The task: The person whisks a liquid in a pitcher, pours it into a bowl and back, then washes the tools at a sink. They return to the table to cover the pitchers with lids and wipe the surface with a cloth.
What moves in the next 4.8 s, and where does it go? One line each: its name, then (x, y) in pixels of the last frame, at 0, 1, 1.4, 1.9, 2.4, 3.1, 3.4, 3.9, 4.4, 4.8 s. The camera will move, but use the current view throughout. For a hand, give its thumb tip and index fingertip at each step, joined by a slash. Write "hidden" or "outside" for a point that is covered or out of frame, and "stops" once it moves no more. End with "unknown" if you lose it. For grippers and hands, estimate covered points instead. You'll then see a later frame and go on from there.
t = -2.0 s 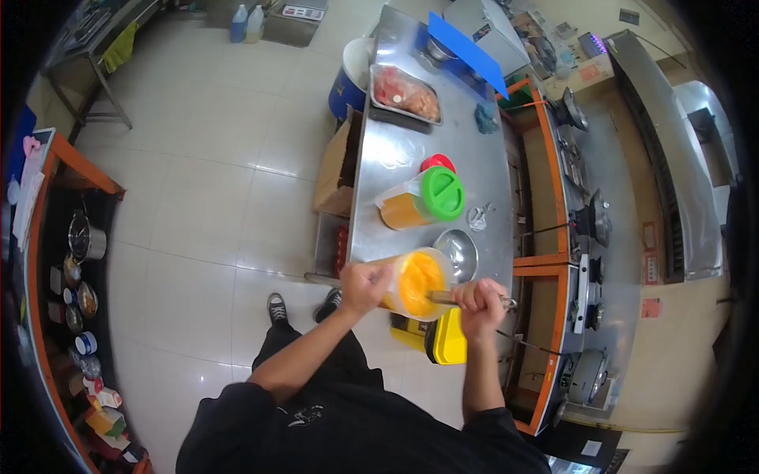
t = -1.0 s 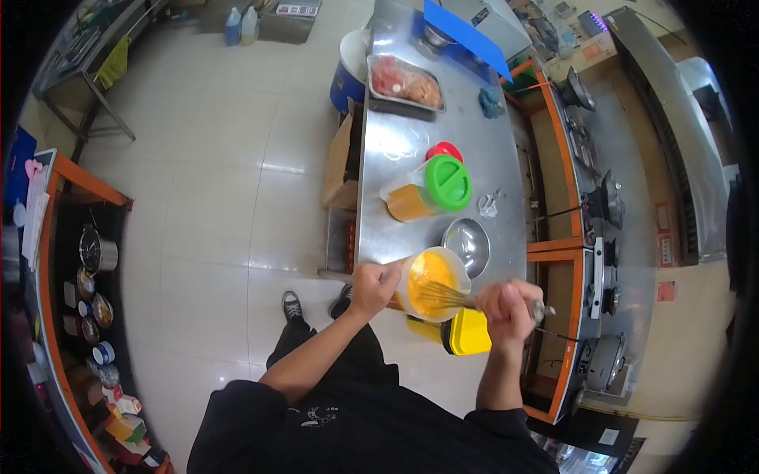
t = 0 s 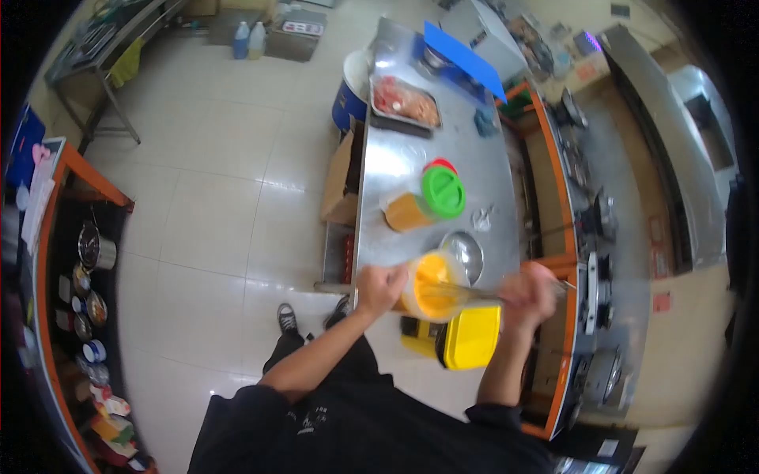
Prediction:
clear pitcher of beaten egg (red-lid pitcher): (429, 286) (432, 295) (429, 299) (429, 298) (433, 286) (425, 284) (431, 288) (429, 278) (428, 255) (469, 247)
metal whisk: (486, 295) (485, 292) (495, 304) (499, 300) (494, 287) (472, 287) (498, 287) (497, 274) (476, 261) (543, 231)
left hand: (405, 254)/(390, 274) (414, 275)/(404, 289) (410, 270)/(396, 285) (408, 283)/(395, 301) (413, 269)/(406, 282) (407, 275)/(396, 290) (406, 261)/(395, 276) (404, 260)/(391, 279) (403, 244)/(393, 261) (441, 239)/(436, 262)
right hand: (525, 250)/(520, 277) (570, 287)/(559, 312) (550, 270)/(544, 294) (567, 286)/(554, 308) (565, 261)/(547, 285) (519, 261)/(517, 287) (556, 260)/(547, 284) (556, 250)/(549, 271) (529, 242)/(523, 265) (592, 219)/(585, 239)

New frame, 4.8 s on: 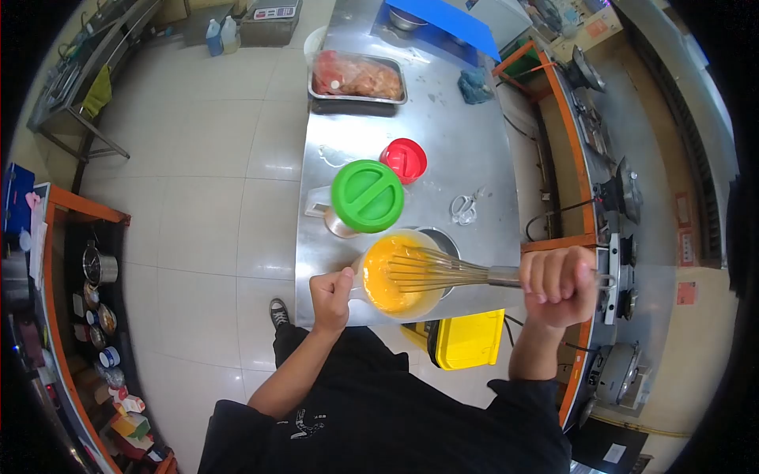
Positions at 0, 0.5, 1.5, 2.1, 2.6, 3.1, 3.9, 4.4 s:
clear pitcher of beaten egg (red-lid pitcher): (398, 274) (478, 216) (462, 183) (448, 193) stops
metal whisk: (486, 275) (565, 213) (572, 200) (541, 215) (539, 212) (482, 182) (478, 192) (472, 193)
steel mixing bowl: (440, 246) (440, 246) (440, 246) (440, 246) (408, 276) (248, 303) (244, 299) (237, 319)
left hand: (347, 270)/(346, 297) (441, 214)/(438, 240) (437, 180)/(433, 196) (392, 280)/(384, 275) (372, 294)/(368, 292) (235, 336)/(234, 334) (237, 337)/(232, 325) (238, 355)/(231, 345)
right hand: (586, 261)/(570, 293) (642, 202)/(630, 227) (624, 215)/(609, 231) (610, 236)/(597, 253) (608, 210)/(594, 232) (514, 153)/(511, 172) (500, 161)/(500, 182) (470, 173)/(468, 190)

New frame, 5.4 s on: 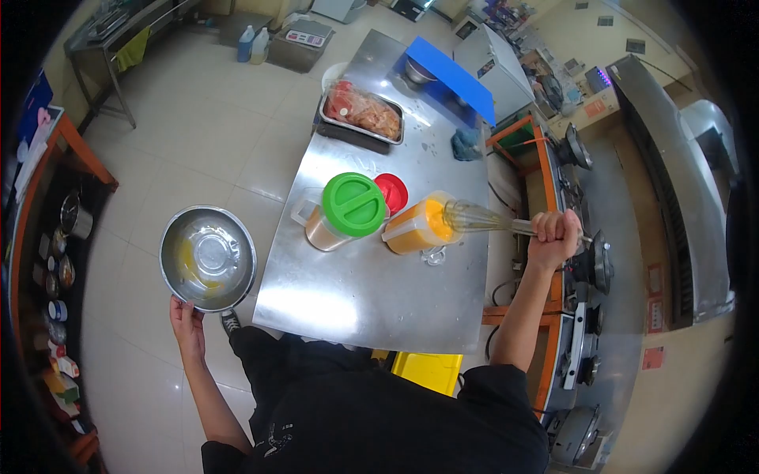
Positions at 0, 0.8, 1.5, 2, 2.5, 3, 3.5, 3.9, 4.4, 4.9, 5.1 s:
metal whisk: (508, 224) (491, 239) (481, 282) (491, 246) outside outside outside outside outside stops
steel mixing bowl: (208, 258) (153, 223) (213, 98) (373, 80) (256, 0) outside outside outside stops
left hand: (188, 301)/(184, 287) (129, 260)/(129, 249) (171, 111)/(181, 104) (344, 74)/(345, 77) (240, 4)/(240, 8) outside/(188, 1) outside outside outside outside outside
right hand: (571, 212)/(562, 235) (555, 230)/(538, 253) (533, 318)/(518, 311) (490, 288)/(478, 275) outside outside outside outside (203, 5)/(211, 6) stops

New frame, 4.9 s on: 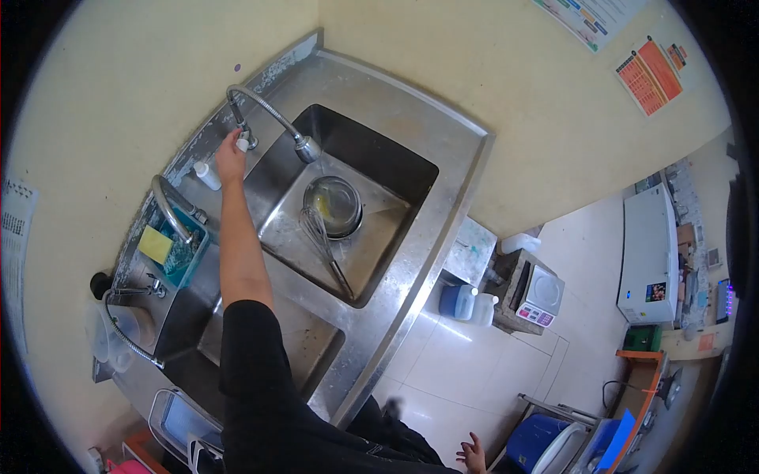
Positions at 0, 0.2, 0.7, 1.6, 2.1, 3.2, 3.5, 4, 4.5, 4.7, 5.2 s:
left hand: (236, 143)/(238, 129) (226, 143)/(223, 131) (303, 216)/(289, 192) (459, 464)/(457, 460) outside unknown
right hand: (463, 445)/(472, 434) (462, 450)/(469, 439) (460, 444)/(464, 436) outside outside unknown

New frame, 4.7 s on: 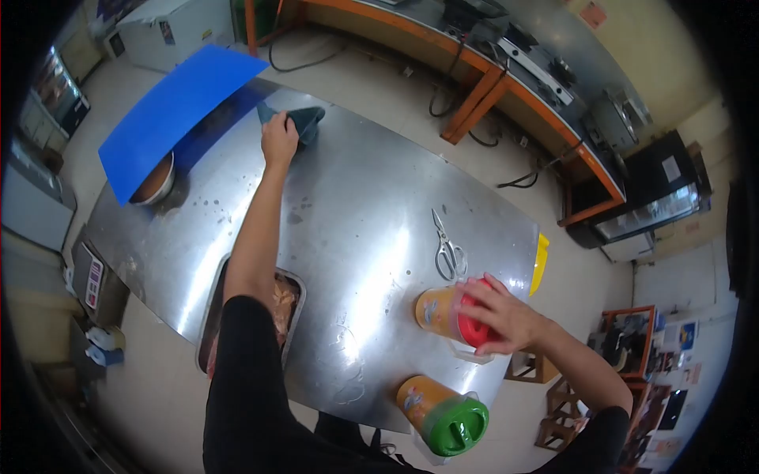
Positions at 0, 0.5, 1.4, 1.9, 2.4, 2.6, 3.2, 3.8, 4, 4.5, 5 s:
pitcher with green lid: (442, 416) (442, 416) (442, 416) (436, 408) (454, 404) (469, 408) (396, 454) (361, 440) (368, 386) (402, 213) (409, 196)
blue-green cleaning cloth: (296, 123) (554, 365) (437, 430) (460, 422) (478, 437) (512, 445) (560, 374) (505, 254) (502, 305) (475, 362) (478, 362)
left hand: (289, 119)/(289, 115) (621, 366)/(628, 337) (438, 455)/(429, 445) (435, 435)/(427, 427) (437, 436)/(439, 424) (452, 439)/(444, 431) outside outside/(308, 462) (292, 419)/(314, 391) (356, 224)/(364, 240) (382, 211)/(384, 218)
right hand: (476, 350)/(458, 311) (587, 355)/(606, 338) (459, 434)/(463, 421) (482, 425)/(484, 413) (478, 452)/(486, 445) (540, 445)/(534, 435) (601, 367)/(593, 346) (493, 261)/(506, 244) (478, 325)/(489, 304) (448, 383)/(461, 369) (450, 381)/(463, 370)

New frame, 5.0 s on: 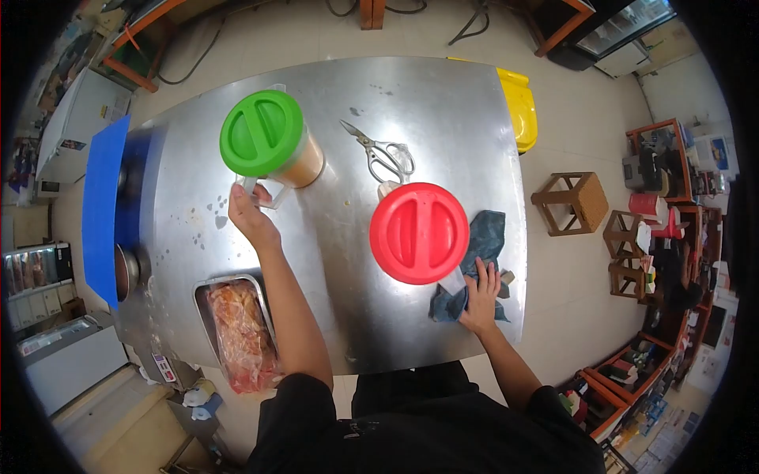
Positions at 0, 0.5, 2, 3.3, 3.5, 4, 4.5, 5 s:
clear pitcher of beaten egg (red-lid pitcher): (417, 239) (417, 239) (348, 432) (448, 209) stops
red pitcher lid: (419, 232) (419, 232) outside (473, 202) stops
blue-green cleaning cloth: (477, 267) (492, 239) (371, 237) (486, 304) (502, 325) (522, 404) (433, 365) (325, 269)
left hand: (235, 190)/(252, 188) (467, 291)/(457, 273) outside (435, 266)/(424, 261) (487, 314)/(476, 301) (435, 382)/(435, 376) (368, 351)/(368, 344) (311, 396)/(314, 383)
right hand: (454, 299)/(465, 280) (506, 260)/(520, 221) (360, 246)/(352, 218) (524, 279)/(524, 273) (535, 305)/(537, 303) (605, 371)/(606, 372) (504, 341)/(501, 340) (317, 291)/(308, 261)

